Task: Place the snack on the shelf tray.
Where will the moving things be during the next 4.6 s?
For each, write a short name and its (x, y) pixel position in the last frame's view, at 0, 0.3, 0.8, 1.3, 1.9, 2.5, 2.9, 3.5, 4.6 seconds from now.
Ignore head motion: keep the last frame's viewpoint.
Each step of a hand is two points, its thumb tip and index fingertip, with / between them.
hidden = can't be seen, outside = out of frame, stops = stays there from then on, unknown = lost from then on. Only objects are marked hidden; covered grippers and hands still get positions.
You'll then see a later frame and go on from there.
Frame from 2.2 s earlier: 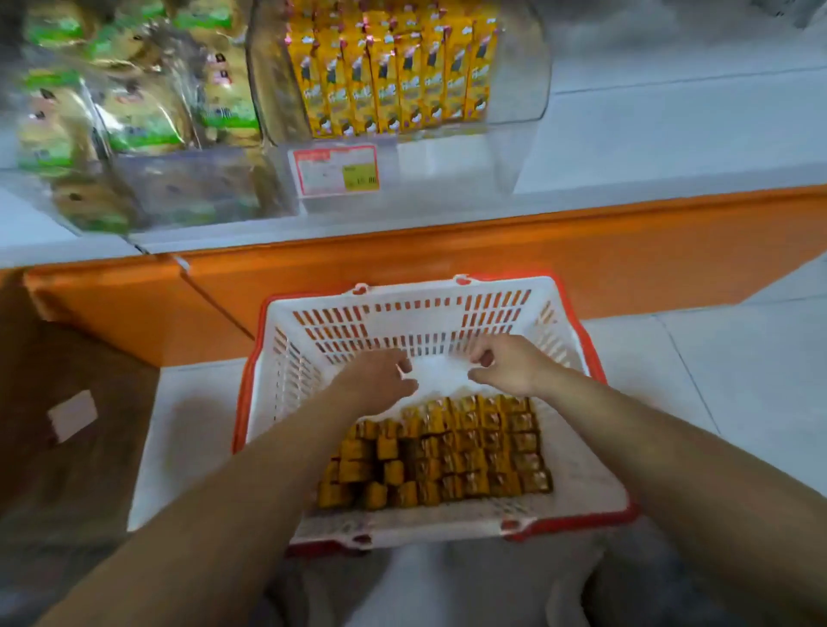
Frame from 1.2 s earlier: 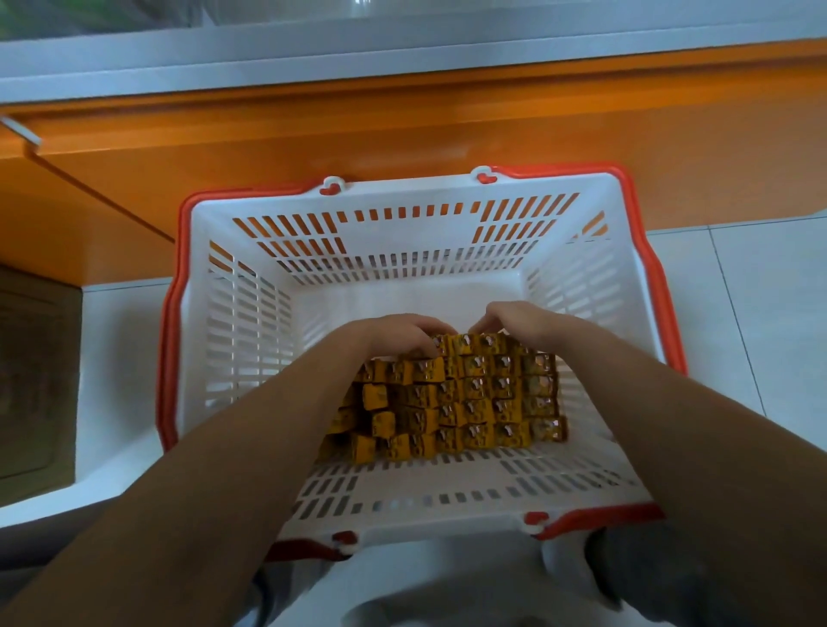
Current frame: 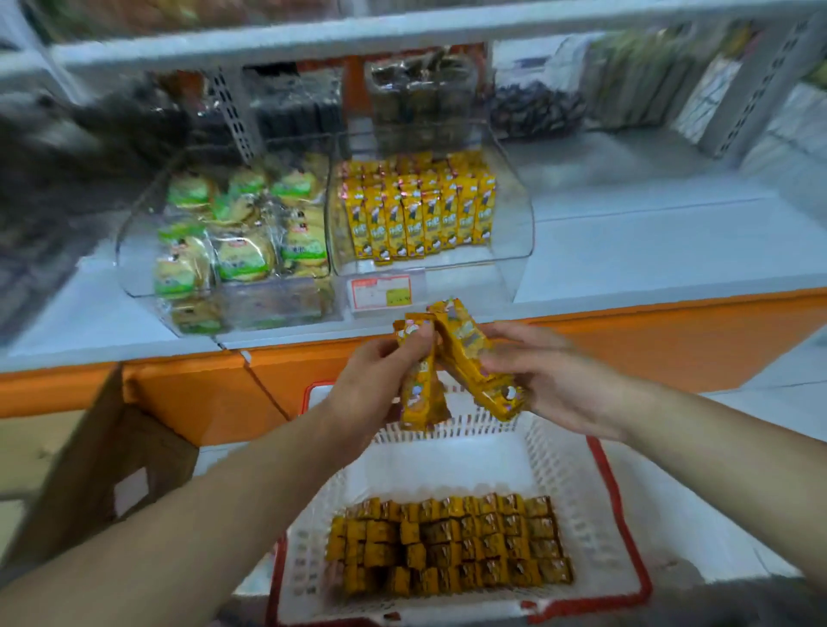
yellow snack packet: (488, 371) (468, 345) (419, 306) (428, 267) (356, 231) (346, 224) stops
yellow snack packet: (465, 346) (443, 306) (383, 277) (323, 266) (269, 255) (310, 261) (380, 276) (388, 207) (369, 232)
yellow snack packet: (430, 378) (418, 327) (360, 292) (310, 274) (264, 263) (301, 264) (352, 285) (314, 271) (324, 271)
yellow snack packet: (416, 371) (400, 312) (332, 268) (277, 248) (233, 243) (273, 245) (326, 262) (282, 251) (292, 251)
left hand: (436, 328)/(439, 353) (405, 259)/(399, 241) (397, 262)/(374, 244) (343, 249)/(300, 206) (294, 251)/(261, 217) (333, 242)/(292, 215) (383, 255)/(371, 242) (317, 253)/(313, 243) (327, 249)/(323, 239)
right hand: (482, 370)/(460, 345) (442, 346)/(445, 290) (411, 311)/(407, 252) (420, 283)/(417, 207) (354, 242)/(351, 205) (364, 238)/(364, 205) (381, 303)/(389, 232) (389, 224)/(401, 171) (381, 230)/(387, 198)

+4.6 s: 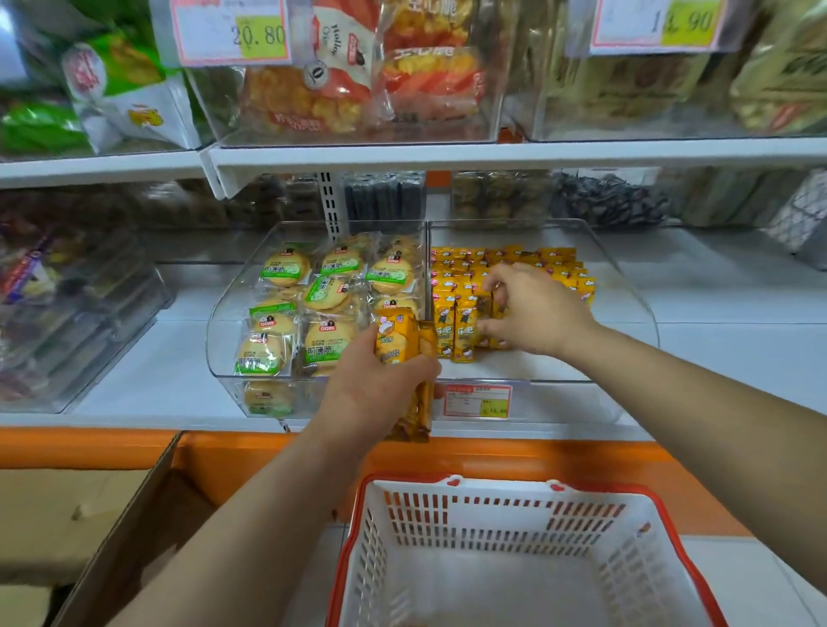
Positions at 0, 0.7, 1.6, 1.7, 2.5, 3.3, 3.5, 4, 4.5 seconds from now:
yellow snack packet: (425, 378) (528, 403) (528, 437) (521, 432) (482, 330) (487, 323) stops
yellow snack packet: (397, 354) (479, 386) (447, 384) (450, 380) (395, 367) (505, 395) (536, 379) (514, 380) (511, 325)
left hand: (436, 357)/(430, 344) (540, 393)/(536, 369) (510, 376)/(486, 373) (512, 374)/(493, 368) (409, 350)/(401, 333) (533, 382)/(522, 366) (554, 390)/(523, 354) (530, 371)/(518, 337) (457, 371)/(408, 321)
right hand: (475, 326)/(484, 293) (530, 419)/(532, 331) (510, 420)/(525, 406) (507, 420)/(507, 362) (477, 330)/(482, 294) (549, 351)/(528, 312) (559, 366)/(557, 363) (532, 341)/(519, 306) (514, 313)/(515, 292)

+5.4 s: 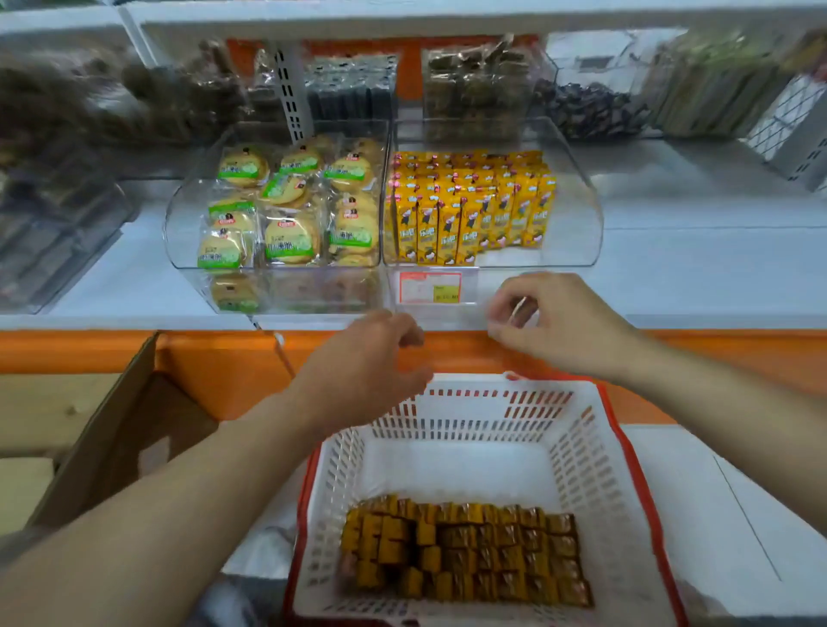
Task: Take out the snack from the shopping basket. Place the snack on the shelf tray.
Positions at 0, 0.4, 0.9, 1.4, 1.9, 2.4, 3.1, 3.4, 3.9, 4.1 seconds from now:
yellow snack packet: hidden hidden hidden (436, 516) (448, 493) (492, 441) (576, 360) (544, 343) (561, 323) (556, 322)
yellow snack packet: hidden hidden (427, 508) (421, 516) (430, 487) (464, 442) (533, 367) (508, 345) (521, 327) (518, 323)
yellow snack packet: hidden hidden (408, 506) (399, 499) (400, 497) (433, 445) (496, 368) (474, 339) (468, 327) (487, 346)
yellow snack packet: hidden hidden hidden hidden hidden (408, 452) (464, 392) (443, 368) (435, 354) (458, 373)
left hand: (430, 370)/(421, 342) (415, 481)/(403, 458) (424, 514)/(414, 499) (408, 505)/(411, 495) (404, 515)/(409, 491) (441, 427)/(444, 411) (485, 290)/(474, 298) (475, 274)/(464, 286) (470, 276)/(477, 258) (518, 272)/(501, 283)
right hand: (490, 330)/(491, 325) (450, 480)/(450, 474) (420, 519)/(419, 495) (422, 524)/(410, 503) (436, 497)/(433, 490) (468, 433)/(456, 412) (497, 378)/(504, 319) (471, 346)/(485, 304) (505, 322)/(516, 274) (509, 303)/(507, 281)

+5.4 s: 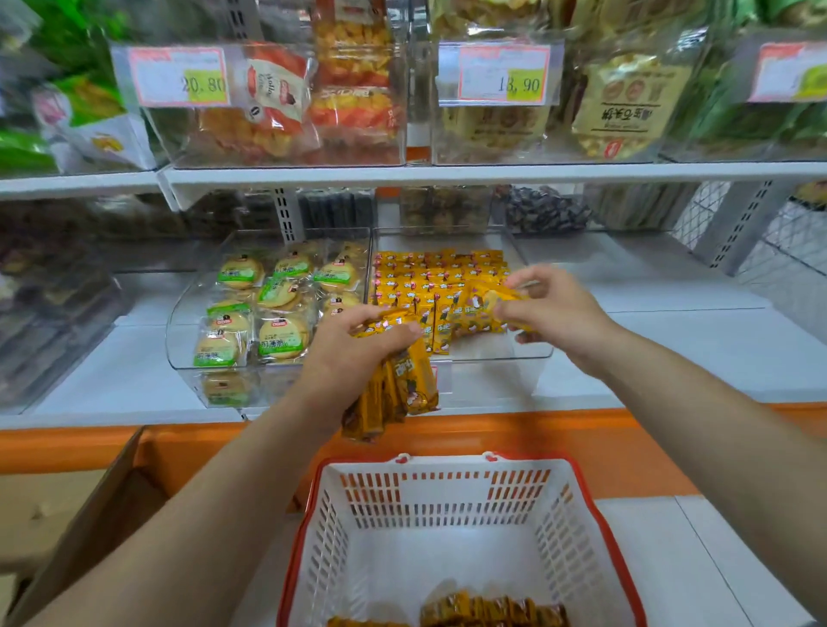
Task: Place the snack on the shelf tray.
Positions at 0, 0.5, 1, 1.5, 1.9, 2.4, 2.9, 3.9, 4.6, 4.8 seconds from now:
yellow snack packet: (481, 308) (464, 313) (460, 320) stops
yellow snack packet: (416, 368) (405, 352) (420, 352) (458, 364) (495, 332) (487, 312) (477, 316) stops
yellow snack packet: (392, 381) (380, 362) (396, 362) (433, 382) (431, 401) (410, 391) (401, 377) (469, 363) (506, 300) (506, 302)
yellow snack packet: (368, 398) (358, 381) (373, 383) (408, 402) (402, 421) (384, 410) (375, 397) (401, 405) (412, 399) (425, 371)
left hand: (427, 322)/(404, 314) (405, 304)/(392, 302) (419, 302)/(397, 297) (450, 318)/(441, 322) (463, 344)/(460, 353) (426, 342)/(430, 336) (412, 327)/(416, 324) (441, 326)/(440, 319) (438, 354)/(442, 328) (434, 338)/(433, 314)
right hand: (493, 310)/(504, 288) (460, 323)/(461, 292) (461, 318)/(467, 283) (454, 373)/(448, 336) (498, 317)/(502, 307) (486, 305)/(488, 281) (464, 318)/(484, 296) (480, 369)/(471, 349) (518, 294)/(517, 275) (511, 293)/(504, 272)

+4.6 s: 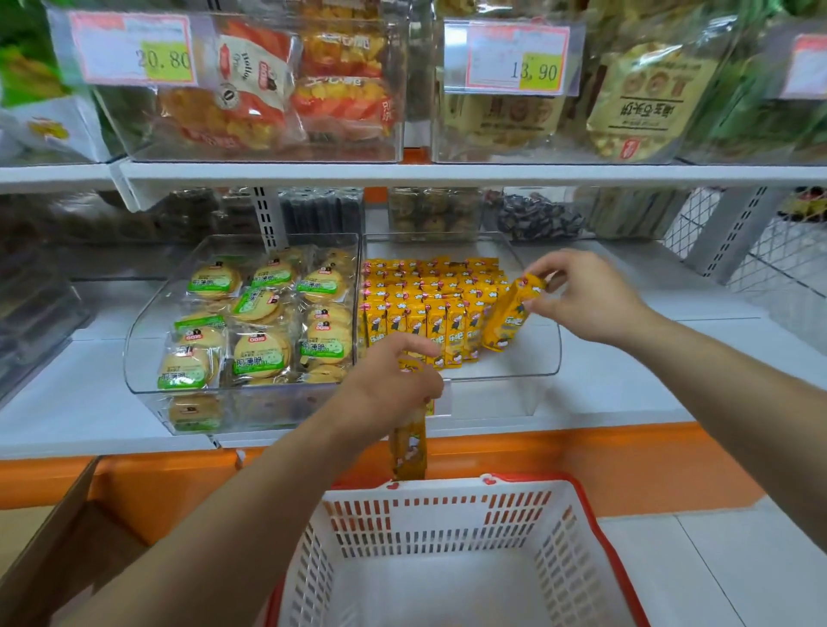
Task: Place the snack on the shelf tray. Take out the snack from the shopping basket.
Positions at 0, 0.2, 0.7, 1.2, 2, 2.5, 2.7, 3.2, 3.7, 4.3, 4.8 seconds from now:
yellow snack packet: (510, 313) (507, 315) (506, 337) stops
yellow snack packet: (410, 427) (423, 396) (422, 378) (463, 346) (533, 319) (492, 315) (489, 316) (487, 329) stops
left hand: (438, 375)/(443, 345) (434, 357)/(433, 330) (421, 329)/(418, 320) (448, 326)/(447, 329) (482, 319)/(476, 298) (470, 318)/(462, 300) (471, 315)/(463, 298) (506, 315)/(496, 269) (512, 331)/(504, 275) (459, 581)/(452, 560) outside/(456, 615)
right hand: (523, 307)/(522, 286) (512, 304)/(505, 282) (513, 301)/(511, 278) (504, 356)/(498, 328) (551, 319)/(552, 286) (495, 310)/(484, 279) (485, 315)/(480, 284) (526, 318)/(537, 271) (523, 359)/(532, 288) (540, 532)/(538, 527) outside

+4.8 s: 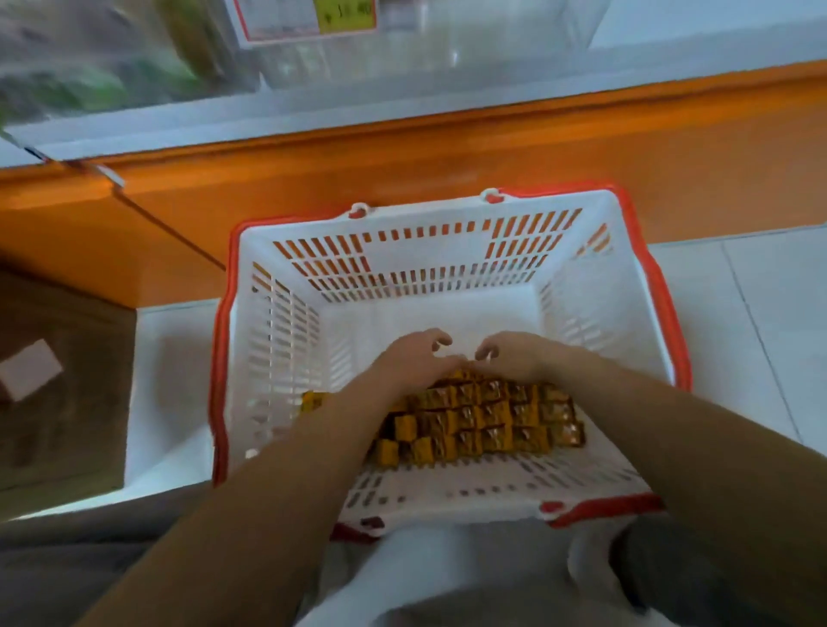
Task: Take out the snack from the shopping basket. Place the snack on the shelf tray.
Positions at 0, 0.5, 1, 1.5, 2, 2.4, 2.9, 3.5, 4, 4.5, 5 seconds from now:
yellow snack packet: hidden (490, 363) (492, 362) (503, 341) (510, 335) (491, 316) (575, 100) hidden outside outside outside
bunch of yellow snack packets: hidden (455, 366) (459, 374) (455, 363) (461, 362) (431, 318) (467, 155) hidden outside outside outside
left hand: (467, 356)/(450, 342) (477, 372)/(464, 366) (453, 397)/(465, 358) (461, 375)/(451, 358) (464, 374)/(448, 354) (457, 321)/(450, 283) (596, 149)/(566, 121) unknown
right hand: (465, 363)/(477, 357) (475, 367)/(472, 357) (480, 371)/(476, 360) (505, 344)/(506, 303) (502, 355)/(510, 308) (490, 314)/(495, 264) outside/(533, 18) unknown

